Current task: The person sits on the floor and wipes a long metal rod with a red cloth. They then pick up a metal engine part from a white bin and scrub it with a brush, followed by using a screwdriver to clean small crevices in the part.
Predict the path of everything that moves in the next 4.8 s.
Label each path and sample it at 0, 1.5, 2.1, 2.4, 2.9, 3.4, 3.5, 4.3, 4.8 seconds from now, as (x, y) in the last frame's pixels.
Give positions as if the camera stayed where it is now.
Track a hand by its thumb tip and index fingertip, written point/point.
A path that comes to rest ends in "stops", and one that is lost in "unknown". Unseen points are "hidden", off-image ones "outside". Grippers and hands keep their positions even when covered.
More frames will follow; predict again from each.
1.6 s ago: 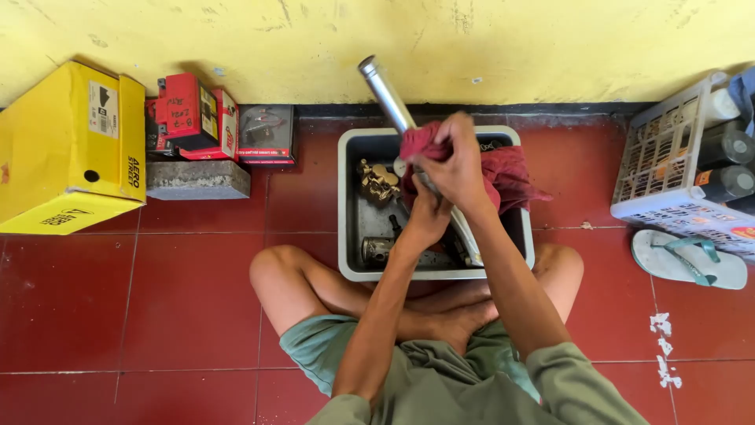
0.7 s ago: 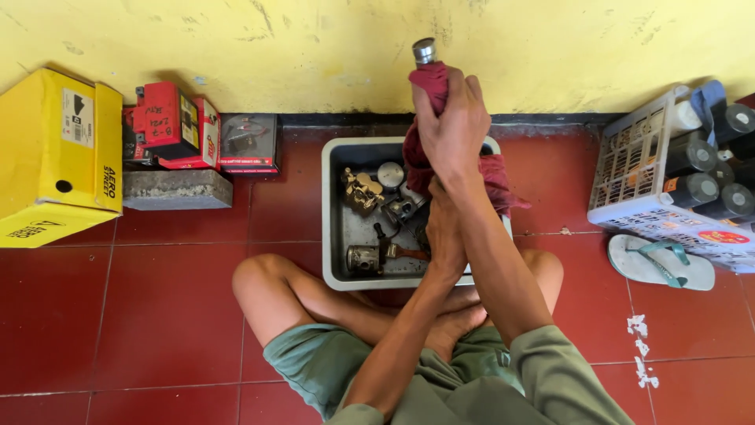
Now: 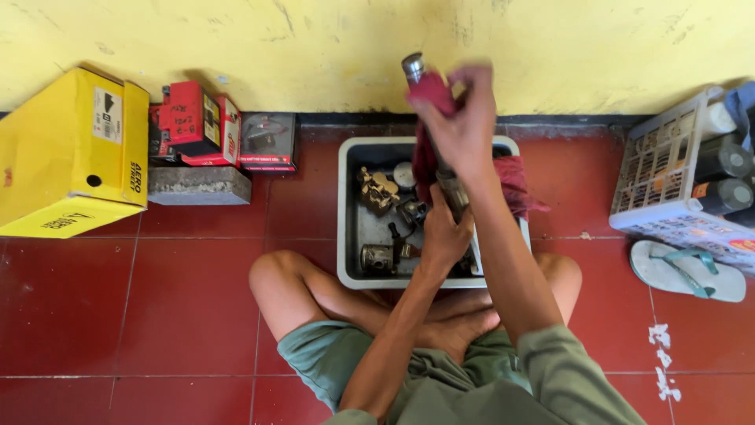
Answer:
long metal fork tube: (444, 171) (418, 144) (424, 161) (423, 164) (442, 153) (439, 152) (438, 148) (426, 149) (411, 158)
red cloth: (478, 159) (500, 165) (488, 181) (502, 163) (481, 169) (481, 173) (476, 162) (497, 162) (501, 162)
left hand: (472, 196)/(432, 178) (468, 195)/(425, 166) (463, 190)/(420, 166) (466, 185)/(415, 165) (476, 192)/(438, 170) (476, 191)/(433, 165) (478, 190)/(431, 165) (463, 192)/(429, 163) (444, 189)/(402, 166)
right hand: (411, 87)/(451, 69) (404, 137)/(416, 105) (424, 149)/(417, 128) (381, 115)/(391, 70) (434, 158)/(466, 144) (462, 156)/(468, 136) (448, 155)/(466, 128) (421, 123)/(451, 115) (406, 149)/(442, 144)

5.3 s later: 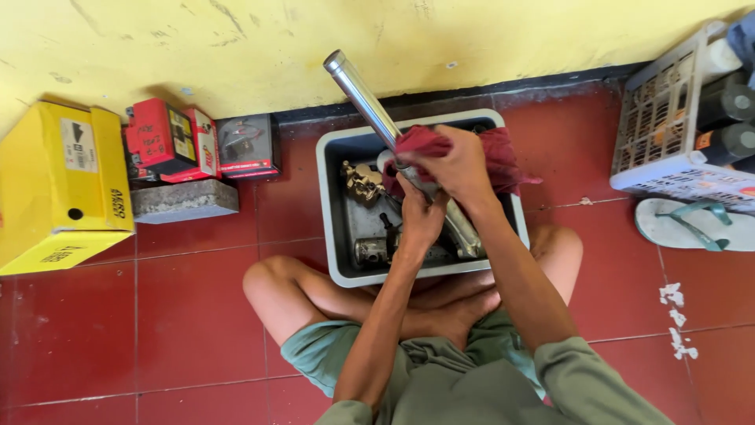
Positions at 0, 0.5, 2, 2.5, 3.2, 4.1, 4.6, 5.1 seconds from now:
long metal fork tube: (403, 153) (395, 160) (400, 174) (409, 149) (426, 136) (386, 177) stops
red cloth: (486, 159) (485, 159) (485, 236) (462, 212) (463, 195) (454, 211) (474, 198) (469, 199)
left hand: (442, 192)/(413, 167) (441, 193)/(418, 172) (424, 190)/(422, 185) (426, 167)/(419, 166) (444, 168)/(422, 151) (368, 194)/(401, 180) (372, 181)/(391, 172) (378, 189)/(394, 175)
right hand: (403, 161)/(412, 148) (380, 144)/(391, 125) (385, 145)/(413, 152) (401, 127)/(415, 124) (420, 87)/(436, 94) (466, 162)/(476, 161) (409, 209)/(408, 200) (419, 188)/(408, 184)

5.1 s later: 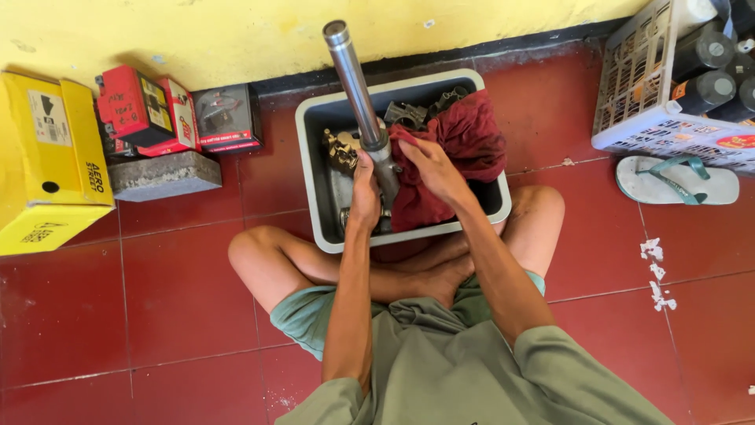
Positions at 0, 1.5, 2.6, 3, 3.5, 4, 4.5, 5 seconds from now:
long metal fork tube: (370, 132) (377, 147) (376, 137) (374, 138) (379, 140) (377, 123) (365, 119) (381, 122)
red cloth: (454, 153) (460, 153) (464, 156) (461, 151) (458, 164) (429, 153) (447, 147) (460, 151)
left hand: (360, 148)/(378, 135) (378, 185)/(383, 161) (382, 171)/(379, 146) (378, 161)/(383, 144) (380, 164)/(367, 144) (319, 173)/(334, 166) (384, 154)/(370, 135) (399, 185)/(398, 167)
right hand: (403, 147)/(392, 143) (414, 170)/(410, 141) (388, 180)/(388, 167) (405, 163)/(397, 150) (412, 111)/(418, 62) (332, 74)/(352, 87) (320, 84)/(341, 99) (336, 58)/(360, 76)

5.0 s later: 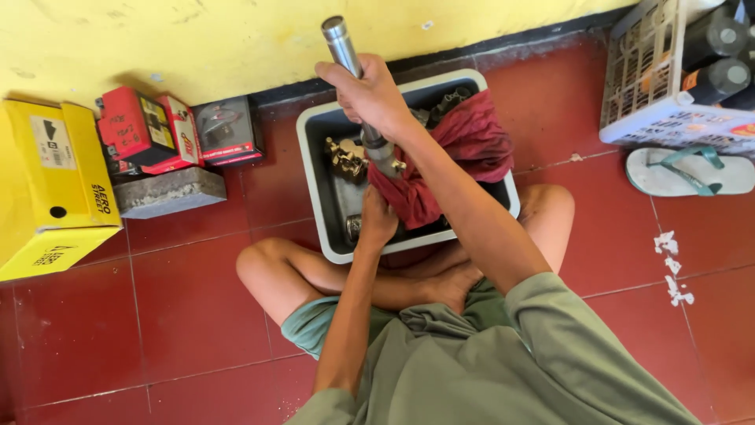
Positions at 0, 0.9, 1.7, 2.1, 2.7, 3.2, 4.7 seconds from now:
long metal fork tube: (372, 132) (381, 166) (385, 142) (387, 126) (386, 110) (391, 142) (416, 149)
red cloth: (454, 153) (447, 152) (423, 165) stops
left hand: (396, 191)/(393, 173) (371, 203)/(374, 196) (409, 48)/(431, 51) (397, 13)/(419, 18) (398, 3)/(417, 2) (410, 22)/(430, 29) (431, 162)/(421, 159)
right hand: (323, 72)/(347, 88) (344, 92)/(360, 140) (393, 73)/(381, 84) (398, 43)/(382, 65) (389, 31)/(375, 41) (400, 40)/(387, 49) (358, 61)/(366, 80)

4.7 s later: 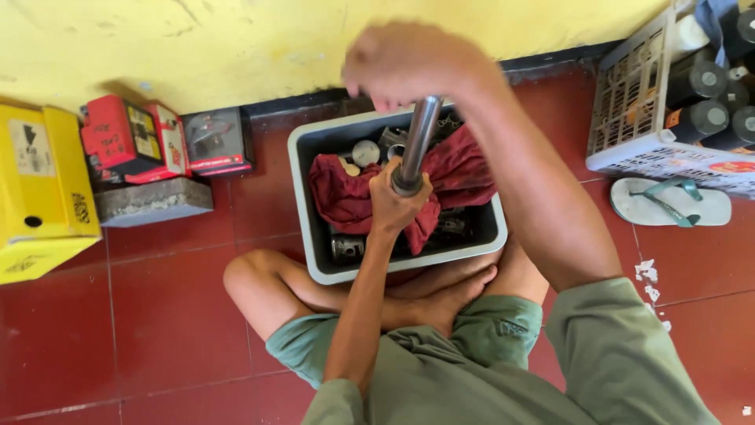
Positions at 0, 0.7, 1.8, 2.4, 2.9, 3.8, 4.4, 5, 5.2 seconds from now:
long metal fork tube: (410, 168) (409, 163) (398, 165) (408, 162) (398, 151) (402, 154) (441, 195) (399, 141) (403, 128)
red cloth: (413, 195) (413, 195) (413, 195) (413, 195) (413, 195) (413, 195) (389, 186) (448, 157) (443, 157)
left hand: (425, 179)/(415, 175) (426, 178)/(416, 171) (414, 177)/(403, 174) (432, 178)/(418, 163) (413, 174)/(407, 179) (417, 185)/(396, 172) (304, 151)/(317, 158) (389, 166)/(381, 142) (387, 189)/(377, 165)
right hand: (351, 79)/(359, 97) (360, 100)/(374, 119) outside (353, 100)/(363, 115) (363, 52)/(377, 82) (375, 79)/(392, 103) (410, 140)/(432, 169) (358, 76)/(379, 114) (363, 50)/(384, 90)

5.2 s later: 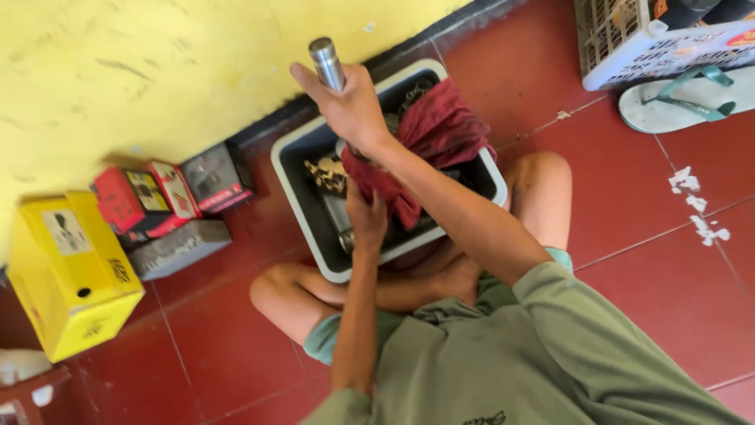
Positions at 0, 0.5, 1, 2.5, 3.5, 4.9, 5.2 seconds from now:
long metal fork tube: (356, 132) (358, 162) (359, 153) (360, 144) (349, 149) (321, 175) (342, 183)
left hand: (377, 189)/(363, 169) (350, 198)/(352, 194) (380, 188)/(384, 187) (383, 205)/(394, 212) (365, 231)/(368, 210) (318, 178)/(329, 182) (344, 191)/(362, 187)
right hand: (298, 73)/(330, 103) (303, 100)/(322, 121) (312, 75)/(344, 108) (371, 112)/(341, 174) (355, 111)/(338, 175) (366, 163)/(347, 152) (373, 175)/(382, 187)

